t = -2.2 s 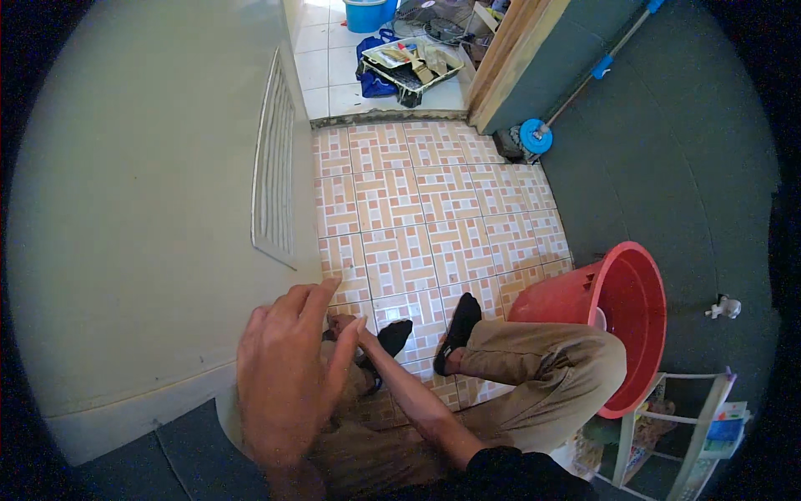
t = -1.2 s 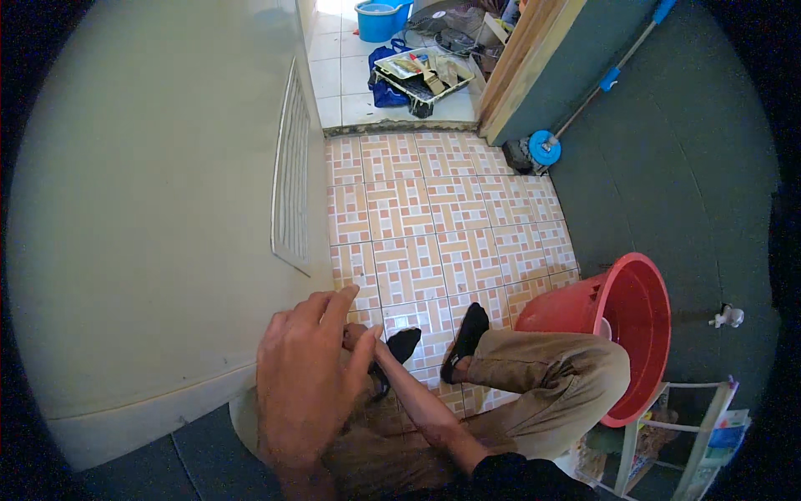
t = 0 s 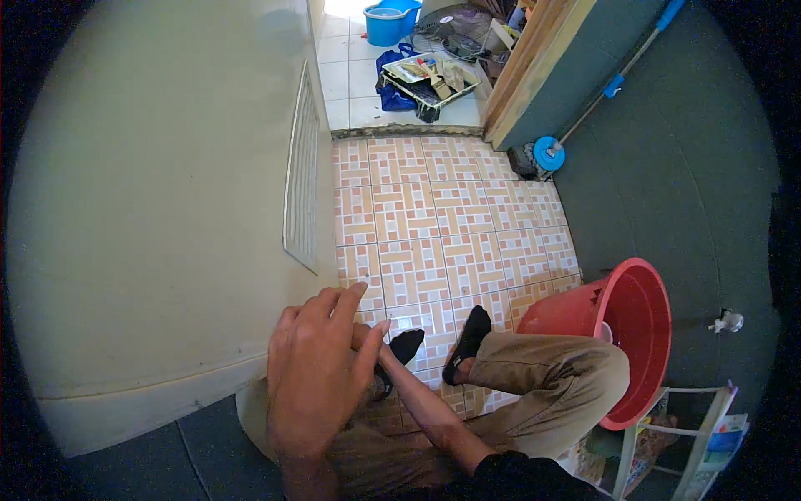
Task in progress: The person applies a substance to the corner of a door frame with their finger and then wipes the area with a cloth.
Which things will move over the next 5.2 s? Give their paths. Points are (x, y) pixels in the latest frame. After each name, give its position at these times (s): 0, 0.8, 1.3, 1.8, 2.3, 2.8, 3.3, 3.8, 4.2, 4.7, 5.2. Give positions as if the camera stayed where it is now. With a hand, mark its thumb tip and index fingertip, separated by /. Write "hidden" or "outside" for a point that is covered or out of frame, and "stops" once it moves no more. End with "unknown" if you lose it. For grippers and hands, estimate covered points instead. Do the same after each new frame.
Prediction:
right hand: (334, 336)/(335, 326) (337, 334)/(338, 324) (341, 338)/(343, 330) (361, 332)/(363, 323) (376, 342)/(381, 333) stops

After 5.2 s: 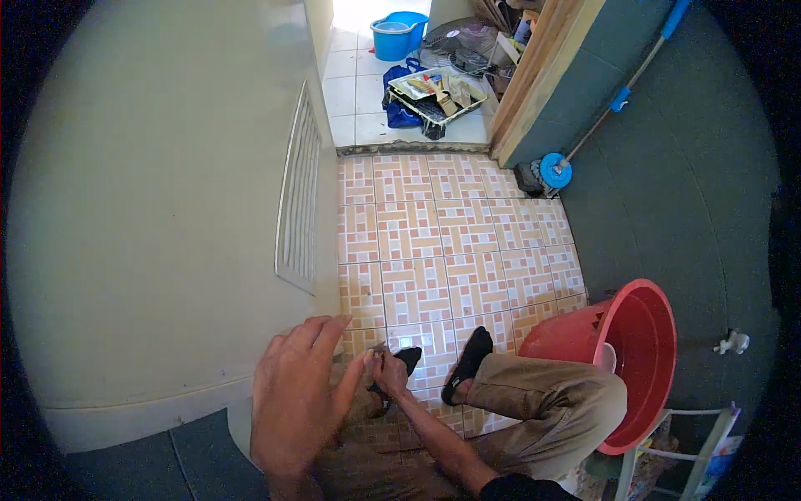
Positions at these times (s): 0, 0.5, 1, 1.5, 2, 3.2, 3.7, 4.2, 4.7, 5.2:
small folded piece of sandpaper: (379, 351) (377, 353) (380, 352) (377, 350) (382, 351) (377, 353) (372, 351) (343, 342) stops
left hand: (361, 361)/(344, 321) (359, 365)/(342, 322) (359, 361)/(340, 320) (361, 360)/(341, 321) (360, 361)/(344, 318) (355, 363)/(340, 321) (351, 363)/(340, 317) (350, 366)/(341, 320) (340, 362)/(331, 316) (338, 359)/(324, 317)
right hand: (376, 355)/(379, 351) (376, 356)/(379, 354) (373, 356)/(380, 352) (375, 357)/(379, 349) (376, 355)/(382, 351) (375, 358)/(381, 351) (368, 355)/(374, 352) (343, 351)/(344, 340) (345, 345)/(353, 341) (341, 343)/(346, 336)

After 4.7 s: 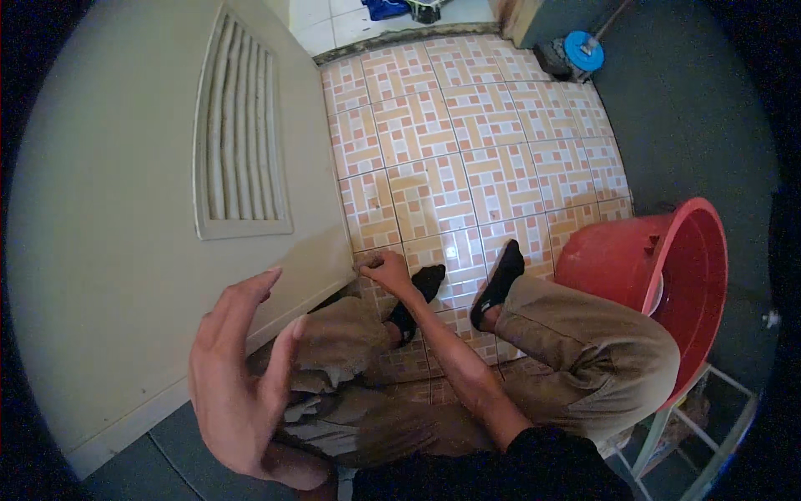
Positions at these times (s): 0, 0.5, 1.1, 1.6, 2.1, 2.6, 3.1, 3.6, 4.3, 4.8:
small folded piece of sandpaper: (365, 263) (361, 262) (349, 268) (341, 275) (349, 262) (333, 277) (330, 272) (347, 269) (369, 265) (365, 263)
left hand: (297, 333)/(273, 277) (293, 329)/(268, 277) (298, 321)/(274, 274) (292, 321)/(271, 275) stops
right hand: (363, 268)/(373, 262) (357, 267)/(362, 258) (349, 276)/(348, 262) (347, 284)/(340, 265) (351, 276)/(344, 259) (343, 286)/(335, 261) (336, 285)/(332, 267) (320, 310)/(321, 299) (371, 273)/(373, 263) (366, 264)/(368, 256)

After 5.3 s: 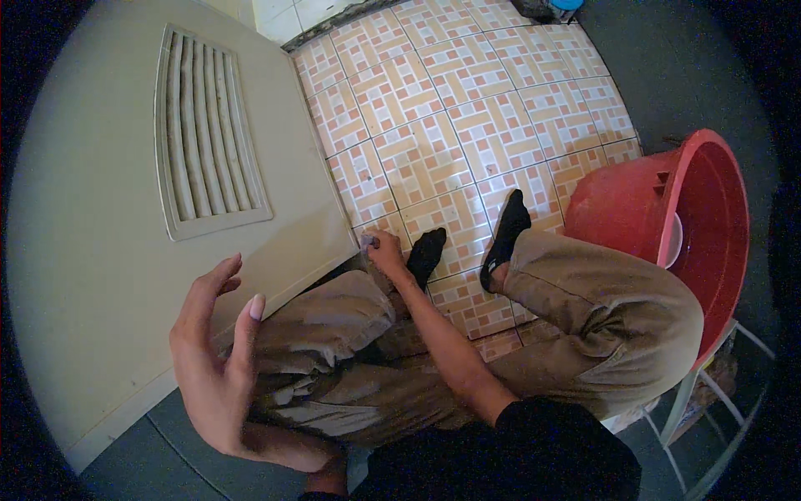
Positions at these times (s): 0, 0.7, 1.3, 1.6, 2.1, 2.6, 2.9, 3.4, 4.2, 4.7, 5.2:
small folded piece of sandpaper: (367, 240) (356, 230) (345, 232) (342, 229) (339, 232) (340, 232) (338, 231) (339, 230) (344, 234) (347, 245) (344, 236)
left hand: (254, 308)/(234, 267) (256, 310)/(230, 268) (245, 308)/(225, 271) (240, 304)/(222, 270) (237, 300)/(220, 268) stops
right hand: (365, 246)/(363, 232) (351, 242)/(356, 233) (346, 241)/(350, 235) (340, 237)/(350, 234) (340, 241)/(350, 236) (340, 238)/(345, 233) (342, 239)/(349, 236) (341, 243)/(347, 237) (340, 236)/(348, 232) (348, 245)/(352, 244) (345, 234)/(345, 234)

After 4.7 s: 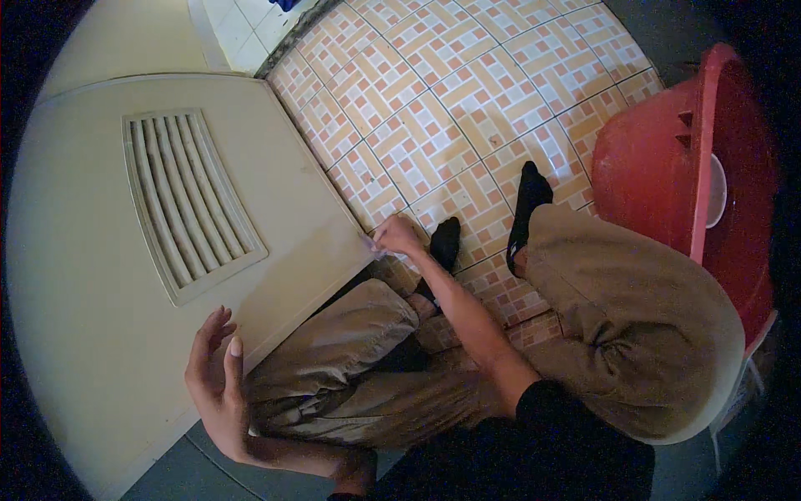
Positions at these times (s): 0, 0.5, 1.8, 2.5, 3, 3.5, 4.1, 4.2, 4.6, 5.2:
small folded piece of sandpaper: (373, 245) (367, 238) (358, 225) (369, 240) (368, 247) (356, 239) (352, 228) (351, 234) stops
right hand: (374, 246)/(377, 244) (368, 236)/(368, 236) (359, 226)/(360, 225) (366, 235)/(366, 234) (366, 239)/(367, 239) (356, 237)/(358, 236) stops

